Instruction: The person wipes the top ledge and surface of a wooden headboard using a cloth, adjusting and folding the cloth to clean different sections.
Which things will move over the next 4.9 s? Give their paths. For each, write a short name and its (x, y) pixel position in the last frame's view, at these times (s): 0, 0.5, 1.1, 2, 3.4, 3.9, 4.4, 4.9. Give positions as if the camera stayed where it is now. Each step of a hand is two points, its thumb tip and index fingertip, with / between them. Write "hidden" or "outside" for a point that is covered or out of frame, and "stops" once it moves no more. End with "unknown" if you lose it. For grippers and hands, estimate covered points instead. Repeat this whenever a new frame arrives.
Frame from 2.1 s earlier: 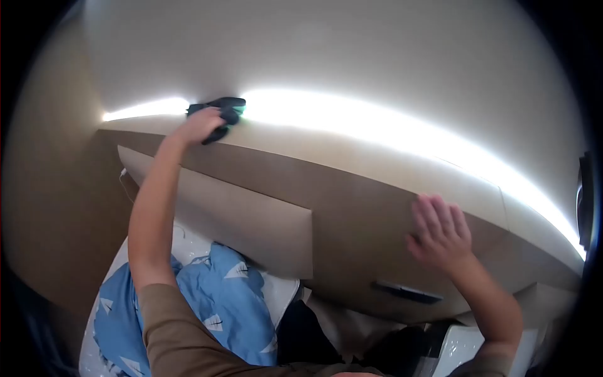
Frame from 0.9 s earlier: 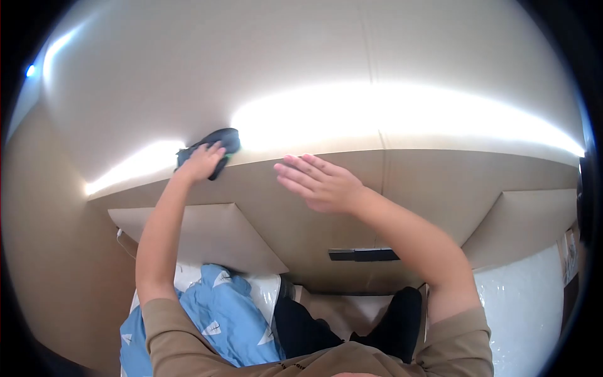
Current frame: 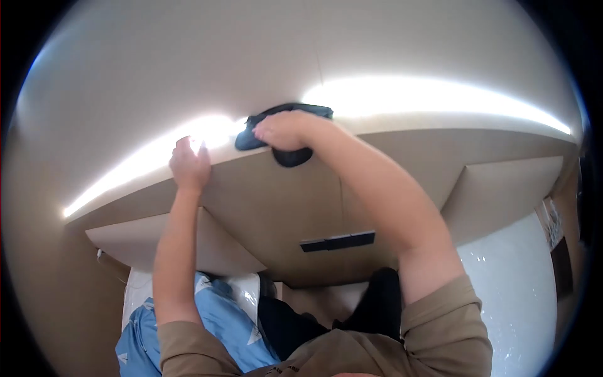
dark gray and green cloth: (285, 127) (412, 114) (411, 114) (496, 116) (406, 112) (486, 116) (501, 118) (413, 114)
left hand: (202, 142)/(192, 139) (203, 140)/(192, 136) (200, 141)/(191, 135) (361, 132)/(344, 113) (364, 132)/(349, 115) (360, 134)/(344, 114) (370, 135)/(348, 111) (369, 136)/(350, 108)
right hand: (259, 137)/(262, 137) (396, 102)/(392, 102) (389, 97)/(401, 111) (487, 114)/(482, 112) (376, 114)/(385, 118) (473, 113)/(464, 109) (489, 110)/(487, 114) (391, 121)/(386, 113)

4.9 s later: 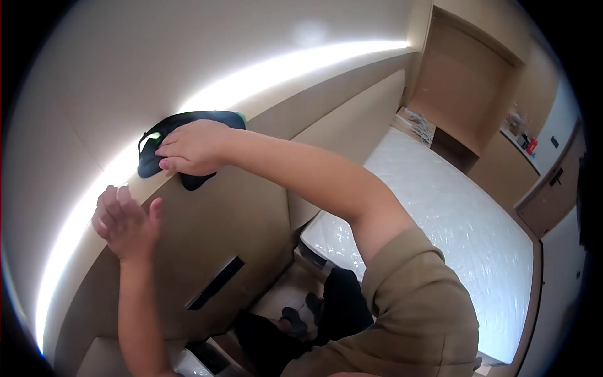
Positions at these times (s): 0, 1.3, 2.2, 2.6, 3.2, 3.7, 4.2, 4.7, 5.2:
dark gray and green cloth: (188, 139) (191, 137) (342, 63) (314, 72) (215, 126) (325, 70) (340, 67) (270, 97) (303, 82)
left hand: (153, 197)/(122, 182) (157, 195)/(118, 172) (160, 200)/(116, 173) (160, 198)/(121, 172) (154, 198)/(122, 178) (154, 200)/(125, 180) (158, 205)/(126, 188) (160, 200)/(131, 186) (162, 207)/(136, 191)
right hand: (165, 166)/(164, 155) (173, 165)/(169, 150) (343, 58)/(335, 60) (308, 72)/(303, 72) (201, 135)/(195, 135) (332, 69)/(323, 65) (349, 62)/(342, 62) (263, 103)/(259, 99) (300, 82)/(292, 79)

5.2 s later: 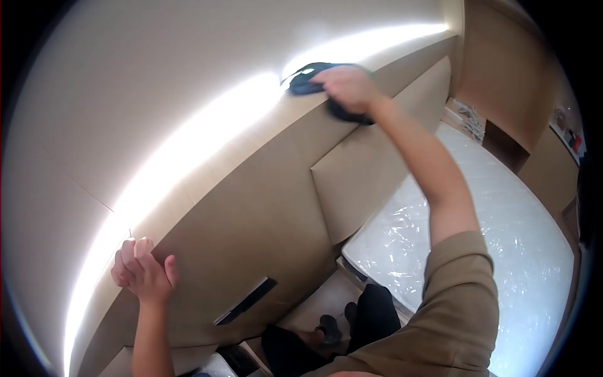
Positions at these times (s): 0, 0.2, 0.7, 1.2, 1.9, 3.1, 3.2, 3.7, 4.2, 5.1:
dark gray and green cloth: (330, 85) (364, 68) (302, 95) (189, 184) (375, 52) (157, 217) (155, 220) (302, 89) (280, 102) (118, 256)
left hand: (168, 256)/(142, 238) (169, 256)/(141, 239) (171, 255)/(139, 237) (170, 253)/(139, 239) (167, 255)/(135, 239) (178, 260)/(141, 243) (173, 263)/(139, 247) (175, 257)/(143, 245) (176, 257)/(141, 243) (130, 248)/(114, 250)
right hand: (326, 86)/(316, 82) (362, 65)/(353, 59) (288, 107)/(280, 97) (181, 181)/(169, 187) (369, 47)/(370, 50) (137, 224)/(131, 227) (134, 230)/(128, 233) (296, 79)/(288, 83) (276, 99)/(264, 99) (155, 158)/(154, 165)

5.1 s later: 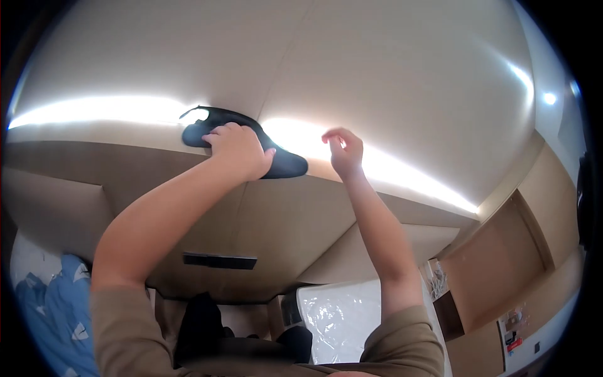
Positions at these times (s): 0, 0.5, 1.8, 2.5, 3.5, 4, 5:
dark gray and green cloth: (240, 139) (320, 158) (252, 140) (53, 123) (52, 120) (91, 122) hidden
left hand: (265, 149)/(238, 132) (337, 176)/(317, 151) (276, 158)/(247, 133) (65, 119)/(50, 123) (66, 116)/(50, 123) (107, 126)/(88, 116) unknown
right hand: (333, 137)/(325, 137) (341, 202)/(359, 183) (341, 205)/(361, 188) (349, 211)/(372, 198) (156, 183)/(143, 170) (120, 143)/(106, 170) (85, 159)/(87, 170)

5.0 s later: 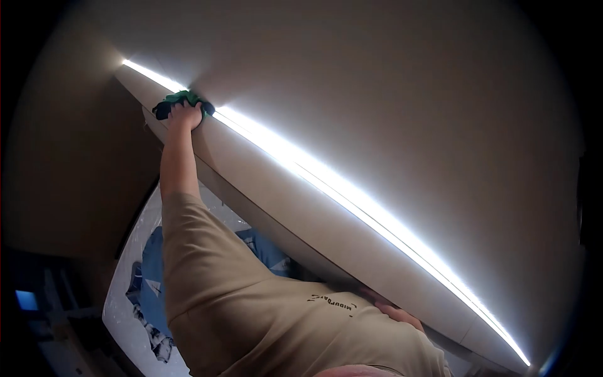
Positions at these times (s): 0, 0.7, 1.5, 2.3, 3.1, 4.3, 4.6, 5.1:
dark gray and green cloth: (185, 104) (289, 187) (196, 120) (304, 198) (221, 131) (212, 123) (237, 142) (272, 187)
left hand: (199, 102)/(184, 99) (305, 209)/(281, 175) (214, 122)/(192, 119) (320, 228)/(293, 187) (249, 136)/(221, 126) (238, 132)/(215, 118) (263, 161)/(241, 146) (246, 152)/(232, 137)
right hand: (374, 308)/(364, 289) (360, 308)/(348, 290) (371, 313)/(359, 295) (369, 312)/(355, 297) (389, 326)/(365, 307) (427, 321)/(382, 311) (422, 329)/(379, 318) (426, 321)/(390, 310)

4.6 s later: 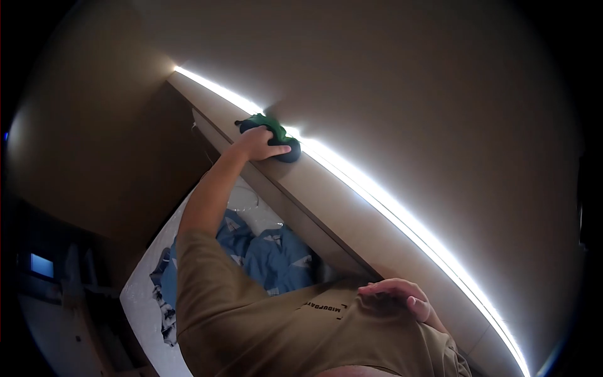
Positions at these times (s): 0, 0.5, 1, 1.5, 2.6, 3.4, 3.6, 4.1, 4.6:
dark gray and green cloth: (271, 137) (296, 175) (296, 175) (296, 175) (281, 146) (317, 181) (288, 152) (387, 233) (421, 270)
left hand: (289, 150)/(275, 141) (278, 144)/(268, 132) (270, 128)/(258, 119) (285, 145)/(273, 132) (295, 149)/(283, 143) (330, 184)/(319, 166) (299, 147)/(287, 138) (398, 261)/(403, 238) (396, 311)/(414, 301)
right hand: (412, 298)/(372, 286) (418, 294)/(385, 282) (414, 288)/(385, 273) (409, 297)/(383, 278) (401, 307)/(380, 287) (400, 310)/(379, 290) (397, 312)/(377, 292) (386, 302)/(390, 281) (395, 302)/(420, 274)

